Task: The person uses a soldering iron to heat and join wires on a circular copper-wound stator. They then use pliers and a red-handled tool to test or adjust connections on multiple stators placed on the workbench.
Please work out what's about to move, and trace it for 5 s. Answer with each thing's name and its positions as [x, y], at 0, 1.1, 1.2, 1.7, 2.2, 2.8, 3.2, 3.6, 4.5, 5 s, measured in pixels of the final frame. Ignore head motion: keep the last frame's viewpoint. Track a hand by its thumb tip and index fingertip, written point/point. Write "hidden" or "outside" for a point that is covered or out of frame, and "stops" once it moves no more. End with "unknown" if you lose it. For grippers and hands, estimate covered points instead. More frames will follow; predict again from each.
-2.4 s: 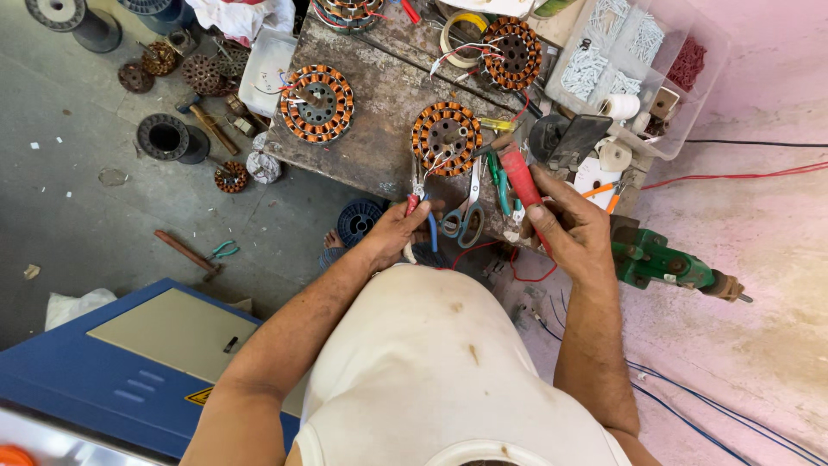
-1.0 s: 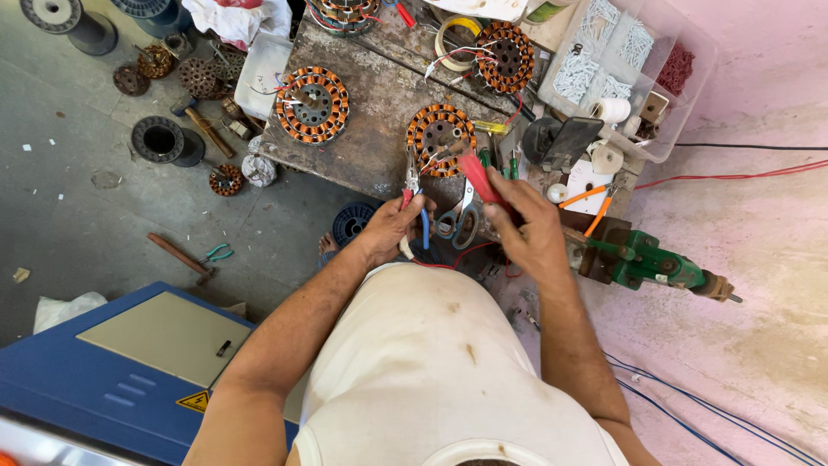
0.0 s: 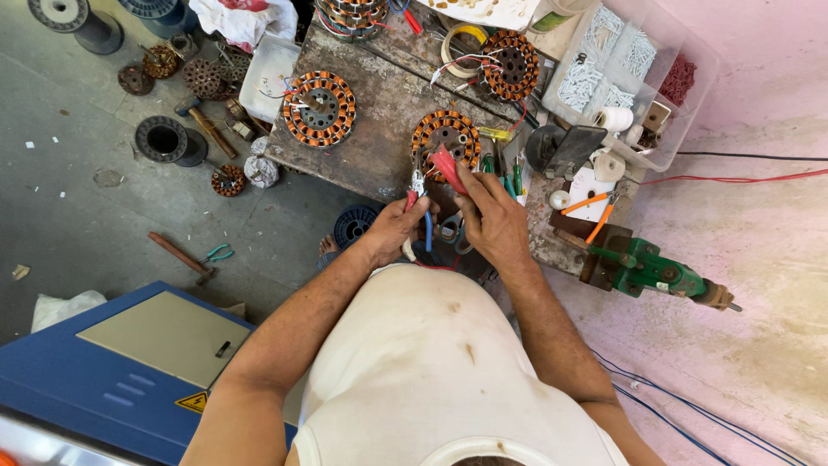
pliers with red and blue handles: [417, 190] [416, 190] [417, 192] [408, 213] [339, 198] [328, 210] [340, 221] [341, 217] stops
red-handled soldering tool: [449, 170] [457, 171] [461, 171] [462, 191] [385, 217] [380, 212] [392, 214] stops
copper-wound stator: [445, 144] [445, 144] [445, 144] [445, 144] [445, 144] [449, 143] [433, 84] [424, 72] [410, 75] [410, 75]
copper-wound stator: [508, 65] [508, 65] [508, 65] [508, 65] [508, 65] [508, 65] [508, 65] [508, 65] [518, 59] [520, 99]
left hand: [424, 199]/[436, 211] [425, 200]/[439, 210] [425, 202]/[441, 207] [417, 228]/[434, 223] [353, 211]/[373, 208] [344, 216]/[362, 205] [359, 224]/[377, 211] stops
right hand: [455, 200]/[459, 164] [461, 201]/[467, 164] [464, 202]/[472, 166] [458, 215]/[469, 177] [415, 222]/[413, 193] [451, 145]/[452, 125] [436, 76]/[445, 55] [426, 69]/[433, 35] [491, 88]/[535, 14] [491, 151]/[548, 45]

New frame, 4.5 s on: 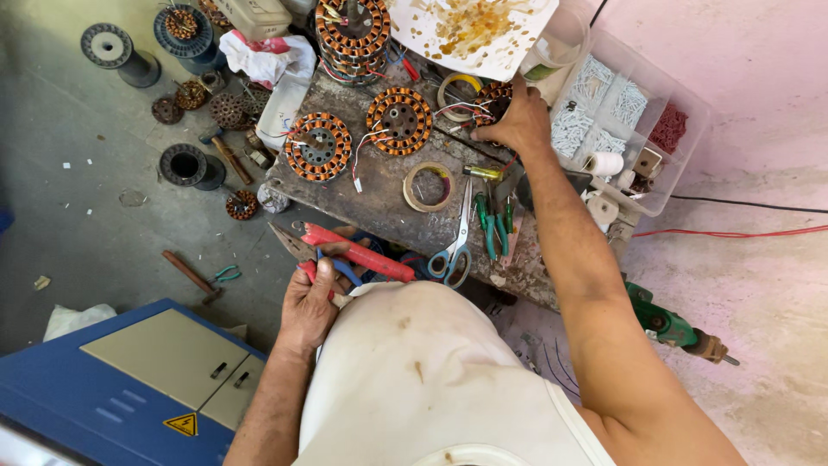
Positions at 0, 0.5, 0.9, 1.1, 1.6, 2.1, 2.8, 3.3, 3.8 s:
pliers with red and blue handles: [308, 255] [305, 254] [301, 256] [299, 255] [303, 257] [304, 258] [299, 258] [309, 258] [354, 255]
red-handled soldering tool: [358, 254] [356, 259] [352, 265] [349, 266] [351, 271] [352, 272] [350, 271] [358, 273] [445, 258]
copper-wound stator: [498, 114] [485, 156] [430, 190] [429, 188] [427, 195] [428, 195] [425, 194] [435, 203] [435, 203]
left hand: [326, 261]/[345, 248] [323, 263]/[344, 253] [318, 265]/[339, 256] [316, 264]/[337, 256] [318, 266]/[342, 260] [318, 266]/[341, 259] [316, 267]/[340, 260] [326, 266]/[348, 259] [365, 261]/[382, 265]
right hand: [474, 139]/[518, 72] [461, 201]/[515, 106] [409, 226]/[440, 145] [414, 222]/[436, 162] [419, 200]/[424, 193] [419, 212]/[425, 201] [424, 198]/[426, 193] [414, 253]/[425, 242] [438, 288]/[444, 256]

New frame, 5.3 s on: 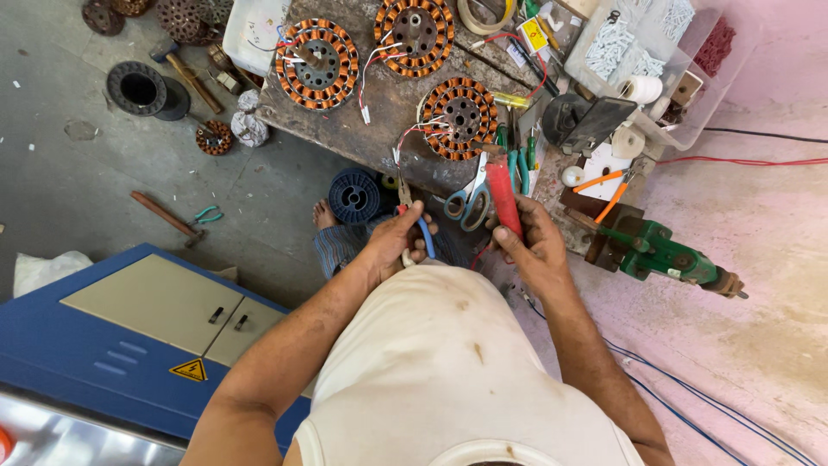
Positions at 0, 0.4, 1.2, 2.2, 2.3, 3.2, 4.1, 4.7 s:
red-handled soldering tool: [503, 199] [497, 170] [486, 169] [483, 167] [483, 166] [486, 166] [487, 161] [484, 158]
right hand: [500, 231]/[507, 199] [493, 200]/[509, 165] [484, 195]/[498, 162] [482, 194]/[496, 161] [482, 194]/[496, 161] [483, 195]/[498, 161] [485, 190]/[500, 157] [479, 187]/[496, 152]

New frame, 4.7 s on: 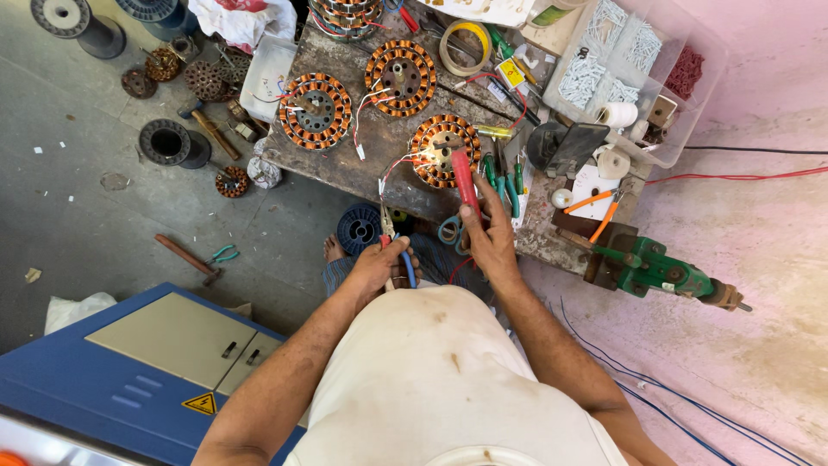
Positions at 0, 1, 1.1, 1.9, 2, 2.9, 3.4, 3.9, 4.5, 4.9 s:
red-handled soldering tool: [466, 183] [465, 181] [465, 181] [465, 183] [465, 183] [474, 191] [473, 200] stops
right hand: [462, 210]/[478, 177] [462, 209]/[476, 175] [462, 209]/[477, 175] [462, 211]/[477, 177] [462, 210]/[477, 177] [470, 219]/[485, 186] [470, 229]/[485, 197] stops

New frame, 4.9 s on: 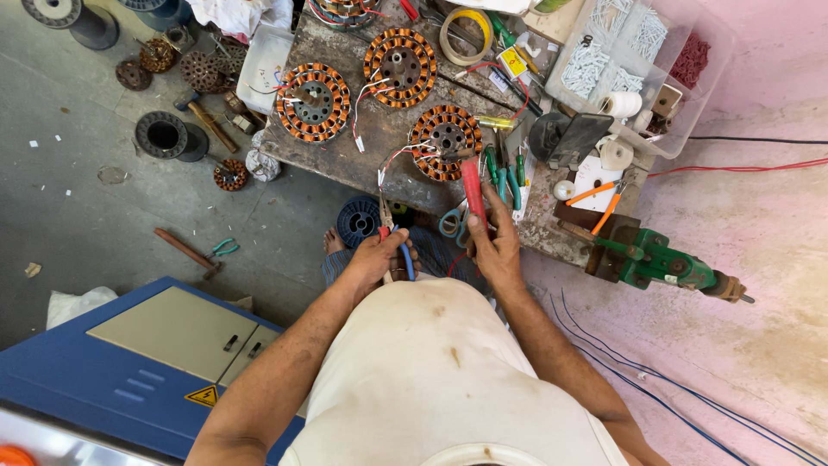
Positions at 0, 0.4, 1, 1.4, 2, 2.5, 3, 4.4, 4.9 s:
pliers with red and blue handles: [387, 223] [387, 223] [387, 223] [386, 223] [386, 223] [384, 220] [359, 222] [384, 217] [353, 198]
red-handled soldering tool: [474, 190] [471, 189] [471, 189] [472, 190] [469, 189] [474, 190] [484, 194] [431, 198] [400, 170]
left hand: [403, 229]/[408, 245] [403, 230]/[408, 245] [403, 230]/[408, 244] [402, 229]/[407, 244] [402, 230]/[407, 244] [400, 226]/[405, 242] [368, 221]/[389, 228] [409, 220]/[423, 214] [380, 194]/[397, 187]
right hand: [469, 218]/[486, 185] [468, 217]/[483, 185] [468, 216]/[484, 185] [469, 217]/[484, 185] [467, 216]/[480, 185] [471, 216]/[486, 184] [480, 221]/[496, 188] outside outside

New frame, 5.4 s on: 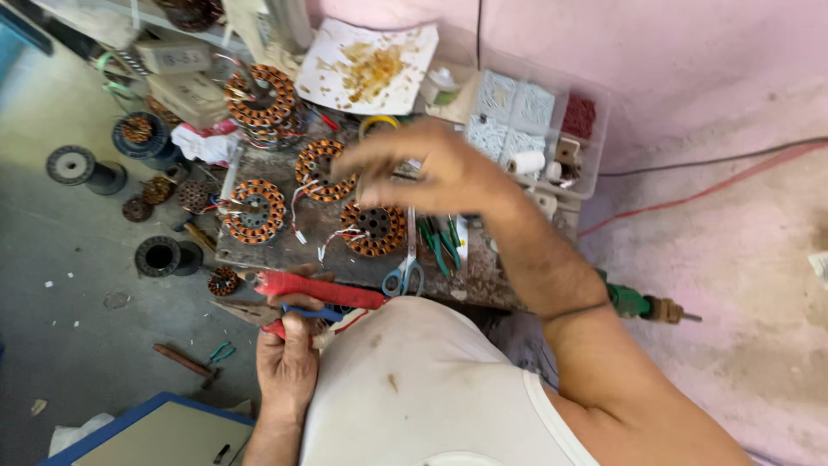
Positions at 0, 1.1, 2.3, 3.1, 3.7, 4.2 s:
pliers with red and blue handles: [274, 317] [566, 186] [443, 314] hidden hidden hidden
red-handled soldering tool: [323, 290] [610, 216] [471, 326] hidden hidden hidden
left hand: [297, 318]/[318, 308] [423, 323]/[427, 300] [321, 335]/[325, 338] [306, 345]/[308, 347] [313, 270]/[298, 258] [313, 296]/[312, 289]
right hand: [373, 190]/[353, 159] [568, 228]/[575, 217] [450, 335]/[454, 335] [457, 273]/[464, 274] [416, 346]/[424, 333] [339, 303]/[342, 293]

